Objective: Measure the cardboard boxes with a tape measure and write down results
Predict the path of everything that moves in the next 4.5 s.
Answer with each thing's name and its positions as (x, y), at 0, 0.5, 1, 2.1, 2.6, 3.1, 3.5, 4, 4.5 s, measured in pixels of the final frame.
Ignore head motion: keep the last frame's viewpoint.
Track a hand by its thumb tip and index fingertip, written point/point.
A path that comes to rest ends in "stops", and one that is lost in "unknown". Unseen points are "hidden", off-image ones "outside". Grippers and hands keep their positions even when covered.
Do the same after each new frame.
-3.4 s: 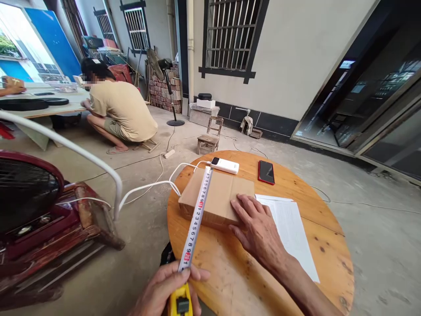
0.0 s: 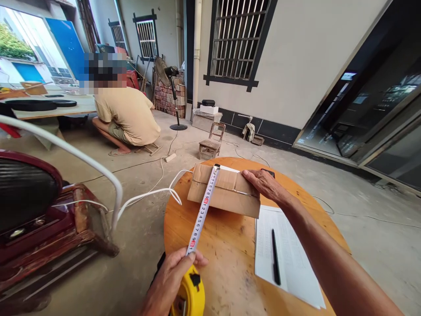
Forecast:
yellow tape measure: (190, 291) (140, 276) (149, 218) (158, 294) (166, 307) outside outside (248, 308) (248, 309)
brown cardboard box: (224, 190) (222, 192) (222, 194) (215, 206) (217, 186) (215, 184) stops
black pen: (276, 256) (276, 256) (276, 256) (276, 256) (276, 256) (276, 256) (365, 265) (398, 296) (380, 299)
left hand: (194, 252)/(201, 261) (177, 243)/(177, 257) (181, 212)/(178, 222) (157, 302)/outside unknown
right hand: (244, 171)/(248, 185) (246, 175)/(250, 189) (245, 181)/(241, 190) (237, 229)/(233, 209) (228, 202)/(228, 190) (292, 266)/(274, 260) (328, 257)/(323, 253) (386, 286)/(349, 276) (370, 290)/(337, 282)

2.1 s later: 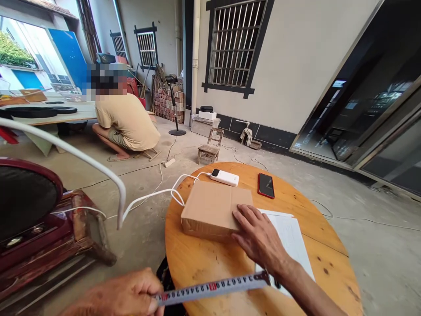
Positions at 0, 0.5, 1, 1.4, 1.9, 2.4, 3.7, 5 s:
yellow tape measure: (161, 298) (169, 310) outside outside (249, 311) (249, 311) (249, 314) (243, 307)
brown cardboard box: (216, 211) (217, 191) (215, 189) stops
black pen: (277, 282) (277, 282) (277, 282) (351, 262) (379, 290) (365, 295) (315, 267) (290, 269)
right hand: (237, 233)/(233, 213) (228, 207)/(228, 195) (291, 269)/(274, 264) (324, 259)/(319, 255) (379, 285)/(345, 277) (364, 290)/(334, 283) (299, 259)/(292, 264) (270, 263)/(266, 268)

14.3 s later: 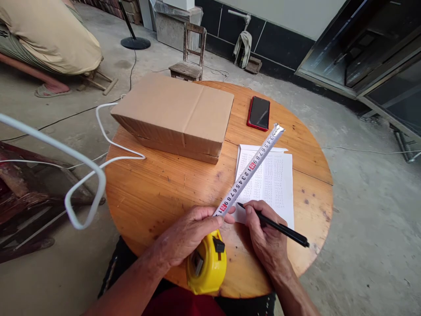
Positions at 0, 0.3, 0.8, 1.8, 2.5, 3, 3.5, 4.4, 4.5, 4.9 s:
black pen: (273, 224) (272, 224) (272, 223) (273, 224) (278, 225) (275, 222) (275, 224) (284, 228) (290, 232) (272, 214)
left hand: (228, 217)/(237, 218) (227, 216)/(238, 217) (229, 216)/(237, 216) (227, 217)/(237, 215) (227, 217)/(237, 215) (226, 218)/(237, 215) (228, 218)/(237, 216) (235, 223)/(241, 225) (234, 226)/(242, 226) (235, 231)/(241, 228)
right hand: (249, 207)/(244, 210) (249, 208)/(244, 211) (248, 207)/(243, 210) (251, 208)/(245, 212) (252, 208)/(247, 213) (251, 208)/(246, 212) (251, 208)/(246, 213) (270, 210)/(266, 197) (277, 212)/(272, 196) (284, 211)/(271, 193)

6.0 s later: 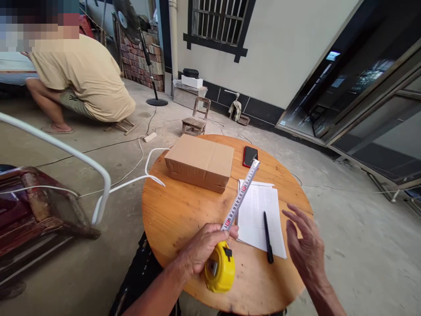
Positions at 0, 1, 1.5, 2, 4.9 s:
yellow tape measure: (220, 267) hidden hidden (156, 257) hidden
brown cardboard box: (200, 162) (191, 173) (179, 180) (187, 172) (194, 173)
right hand: (291, 222)/(282, 213) (205, 175)/(218, 154) (206, 194)/(209, 170) (216, 157)/(214, 151) (221, 186)/(215, 166)

